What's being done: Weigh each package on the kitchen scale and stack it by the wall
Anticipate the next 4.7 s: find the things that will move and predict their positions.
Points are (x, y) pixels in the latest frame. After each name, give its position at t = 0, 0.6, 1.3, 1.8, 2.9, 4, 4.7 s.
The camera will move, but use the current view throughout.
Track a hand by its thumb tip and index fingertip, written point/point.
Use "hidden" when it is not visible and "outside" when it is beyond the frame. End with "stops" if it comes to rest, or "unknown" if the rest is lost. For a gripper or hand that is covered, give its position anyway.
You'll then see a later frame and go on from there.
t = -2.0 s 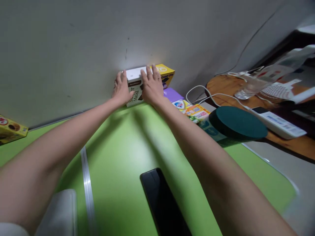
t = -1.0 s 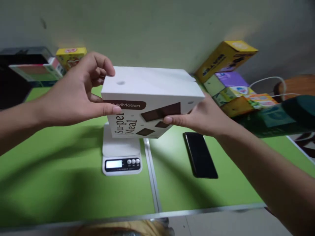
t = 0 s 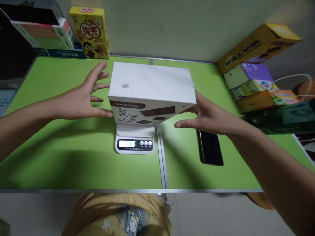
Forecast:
white Super Meal box: (150, 94) (143, 75) (35, 46) (39, 41) (32, 43) stops
dark green canister: (283, 119) (283, 119) (283, 119) (283, 119) (283, 119) (283, 119) (312, 113)
left hand: (111, 117)/(106, 60) (108, 100)/(108, 62) (52, 67)/(23, 60) (45, 62)/(28, 60) (73, 85)/(71, 76) (265, 137)/(283, 126) (261, 130)/(269, 108)
right hand: (179, 124)/(174, 87) (142, 98)/(138, 67) (49, 60)/(52, 42) (61, 68)/(68, 61) (69, 85)/(68, 82) (293, 136)/(288, 130) outside/(298, 121)

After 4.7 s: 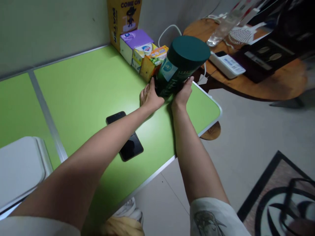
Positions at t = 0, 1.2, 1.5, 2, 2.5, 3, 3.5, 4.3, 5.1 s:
dark green canister: (180, 67) outside outside outside outside outside outside outside outside
left hand: (159, 99)/(154, 77) outside outside outside outside outside outside outside outside
right hand: (194, 76)/(176, 77) outside outside (22, 193)/(25, 134) outside outside outside outside outside

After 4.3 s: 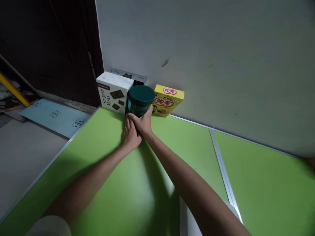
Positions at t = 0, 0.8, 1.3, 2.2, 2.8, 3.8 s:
yellow puff snack box: (167, 101) (165, 100) (163, 98) (163, 100) (160, 100) (157, 97)
left hand: (138, 132)/(130, 116) (137, 133)/(129, 114) (137, 132)/(128, 114) (137, 132)/(128, 113) (137, 132)/(128, 113) outside
right hand: (130, 114)/(148, 101) (160, 110)/(167, 105) (161, 110)/(166, 109) (164, 113)/(167, 109) (161, 114)/(167, 109) outside

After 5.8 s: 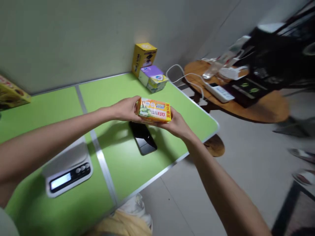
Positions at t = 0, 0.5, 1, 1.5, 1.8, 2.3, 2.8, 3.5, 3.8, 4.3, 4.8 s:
orange soap multipack: (154, 111) (47, 144) (56, 145) (60, 143) (58, 143) (15, 116) (13, 110) (11, 109) (10, 108) (6, 110) (6, 110)
left hand: (144, 123)/(141, 109) (44, 162)/(41, 145) (40, 169)/(36, 130) (29, 169)/(30, 134) (43, 164)/(48, 140) (19, 143)/(8, 128) (33, 129)/(31, 120) (34, 127)/(29, 118) (34, 127)/(29, 118) (26, 132)/(29, 125) unknown
right hand: (152, 125)/(154, 108) (66, 154)/(63, 134) (73, 152)/(75, 128) (71, 148)/(71, 122) (62, 153)/(65, 130) (20, 123)/(30, 104) (18, 115)/(24, 99) (20, 113)/(31, 109) (23, 114)/(32, 109) (29, 117)/(33, 117) (96, 150)/(94, 154)

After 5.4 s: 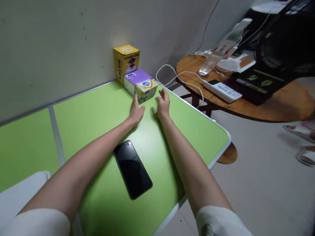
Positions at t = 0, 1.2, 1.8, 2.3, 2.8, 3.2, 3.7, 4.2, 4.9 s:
yellow and white soap box: (147, 87) (65, 158) outside outside outside outside outside outside outside
left hand: (143, 106)/(137, 93) (53, 215)/(44, 168) outside outside outside outside outside outside outside/(28, 196)
right hand: (156, 95)/(161, 87) (80, 193)/(84, 160) outside/(15, 220) (45, 218)/(46, 192) (17, 228)/(3, 210) outside outside outside outside/(4, 220)

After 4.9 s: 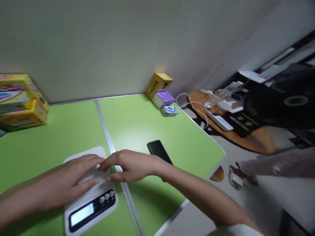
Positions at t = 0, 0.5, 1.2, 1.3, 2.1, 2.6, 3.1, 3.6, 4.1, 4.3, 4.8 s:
blue and white soap box: (169, 111) (169, 111) (170, 112) (168, 115) (95, 164) (94, 167) (91, 169) (13, 113) outside outside outside
left hand: (97, 171)/(106, 159) (161, 127)/(160, 117) (164, 123)/(163, 110) (163, 127)/(161, 112) (76, 210)/(71, 173) (37, 220)/(8, 185) (66, 200)/(78, 162) (41, 143)/(30, 116) (25, 121)/(15, 99) (25, 119)/(15, 98) (63, 154)/(67, 132)
right hand: (109, 177)/(99, 170) (181, 124)/(183, 115) (177, 121)/(175, 113) (175, 125)/(173, 116) (116, 189)/(107, 167) (124, 168)/(119, 154) (101, 175)/(91, 159) (31, 121)/(28, 108) (20, 102)/(12, 96) (21, 102)/(12, 96) (59, 133)/(57, 136)

